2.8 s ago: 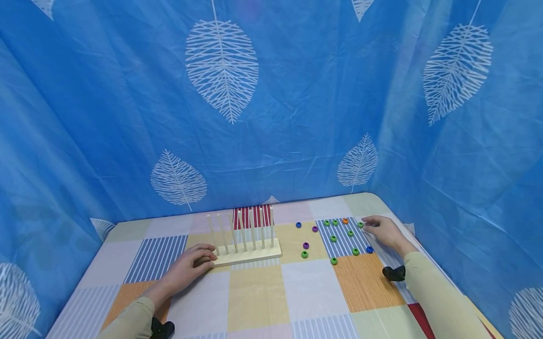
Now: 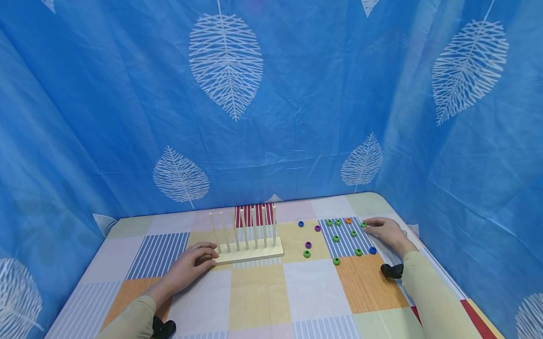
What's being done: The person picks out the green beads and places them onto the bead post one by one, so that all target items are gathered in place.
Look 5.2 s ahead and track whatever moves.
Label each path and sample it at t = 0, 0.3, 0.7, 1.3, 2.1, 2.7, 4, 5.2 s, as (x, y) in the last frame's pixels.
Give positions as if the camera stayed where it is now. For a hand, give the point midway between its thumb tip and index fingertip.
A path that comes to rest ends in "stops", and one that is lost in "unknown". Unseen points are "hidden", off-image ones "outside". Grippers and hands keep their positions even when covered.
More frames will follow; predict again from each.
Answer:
green bead: (363, 224) (363, 224) (363, 224) (363, 224) (363, 224) (364, 223) (318, 199) (258, 200)
right hand: (367, 226) (367, 226) (368, 226) (367, 227) (368, 226) (369, 225) (322, 202) (259, 203)

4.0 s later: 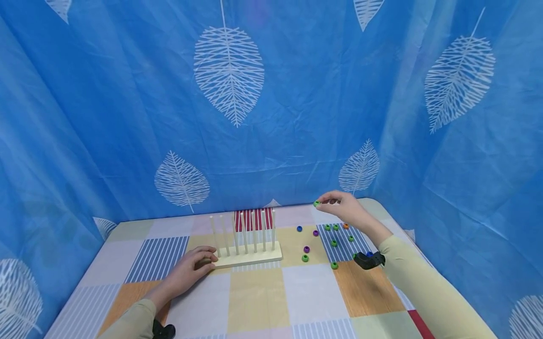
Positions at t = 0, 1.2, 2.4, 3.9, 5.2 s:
green bead: (316, 203) (257, 204) (219, 203) (219, 255) (219, 255)
right hand: (320, 206) (259, 206) (222, 205) (213, 213) (273, 197)

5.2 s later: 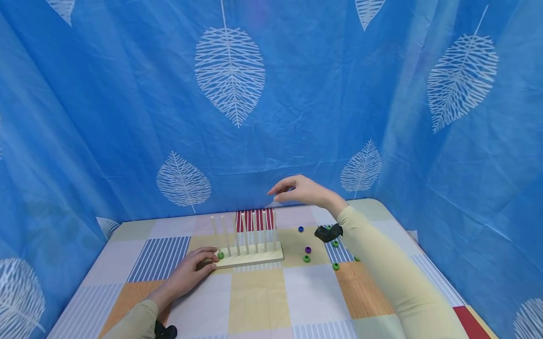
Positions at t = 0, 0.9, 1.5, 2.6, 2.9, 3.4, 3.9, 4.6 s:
right hand: (274, 197) (311, 206) (329, 219) (354, 236) (357, 238) stops

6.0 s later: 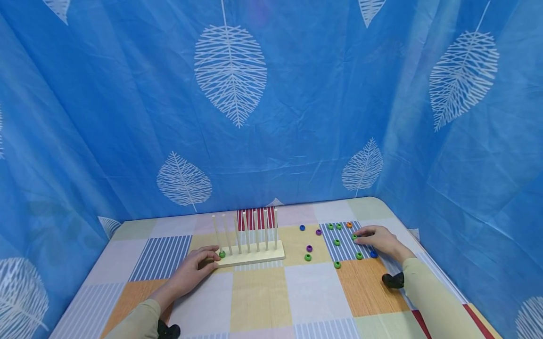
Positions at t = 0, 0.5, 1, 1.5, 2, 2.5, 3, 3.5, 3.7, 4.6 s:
green bead: (354, 236) (354, 236) (355, 238) (355, 239) (356, 232) (346, 220) (328, 209) (306, 197) (298, 197) (262, 199)
right hand: (358, 239) (358, 239) (358, 239) (358, 239) (358, 233) (348, 222) (330, 211) (308, 200) (300, 199) (264, 200)

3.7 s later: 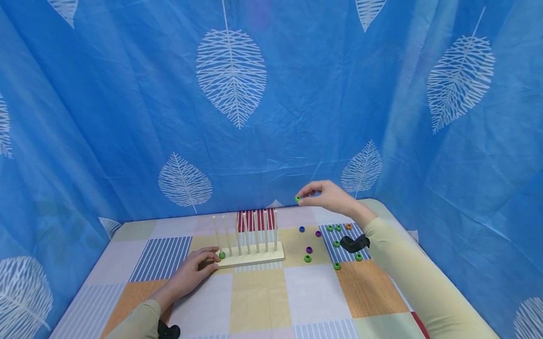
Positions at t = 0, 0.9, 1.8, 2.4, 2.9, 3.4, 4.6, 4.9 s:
green bead: (298, 199) (263, 200) (228, 206) (216, 211) (213, 215) (213, 216) (222, 252) (222, 252)
right hand: (300, 201) (264, 202) (230, 208) (217, 213) (215, 215) (214, 217) (230, 203) (253, 195)

